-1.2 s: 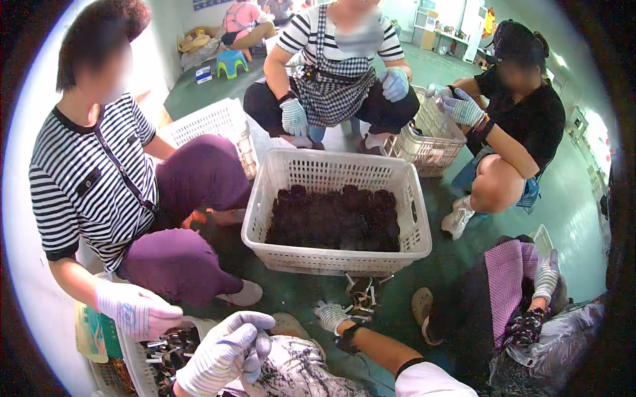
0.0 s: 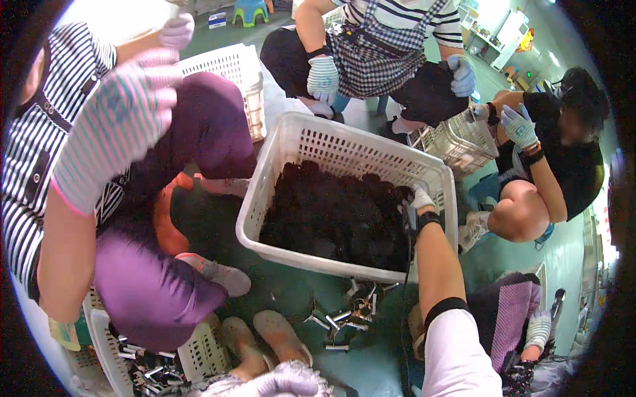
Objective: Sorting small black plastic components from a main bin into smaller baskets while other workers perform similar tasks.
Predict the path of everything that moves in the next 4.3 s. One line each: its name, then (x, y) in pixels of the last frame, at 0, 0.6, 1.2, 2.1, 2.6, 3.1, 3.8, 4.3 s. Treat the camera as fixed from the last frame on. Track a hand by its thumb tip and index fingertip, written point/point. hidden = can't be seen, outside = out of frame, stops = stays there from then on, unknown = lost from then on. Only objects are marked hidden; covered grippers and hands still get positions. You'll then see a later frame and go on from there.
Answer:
bunch of round black plastic components: hidden hidden (412, 192) (421, 198) (424, 204) (419, 218) (426, 211) (434, 203)
left hand: outside/(312, 393) (291, 389)/(307, 395) (293, 381)/(309, 384) (295, 389)/(309, 384) (284, 364)/(295, 351) (394, 288)/(352, 232) (410, 217)/(401, 208) (410, 215)/(400, 213)
right hand: (404, 200)/(410, 185) (410, 197)/(429, 182) (408, 200)/(419, 183) (414, 204)/(425, 188) (443, 202)/(431, 190) (447, 223)/(428, 207) (431, 212)/(420, 196) (424, 207)/(434, 188)

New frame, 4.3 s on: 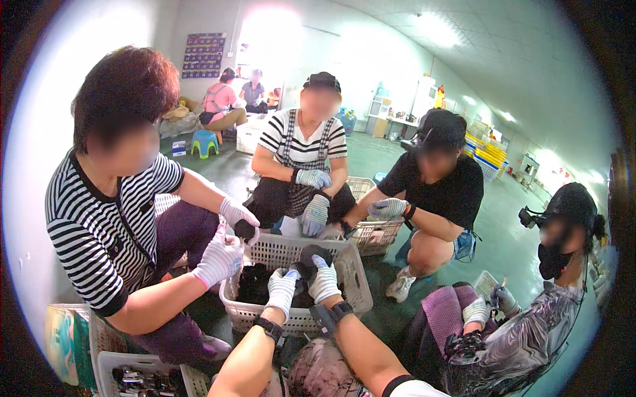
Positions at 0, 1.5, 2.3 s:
bunch of round black plastic components: (310, 262) hidden (265, 283)
left hand: (296, 270)/(292, 271) (250, 258)/(261, 255) (255, 268)/(259, 268)
right hand: (307, 267)/(310, 256) (260, 285)/(261, 260) (338, 285)/(324, 284)

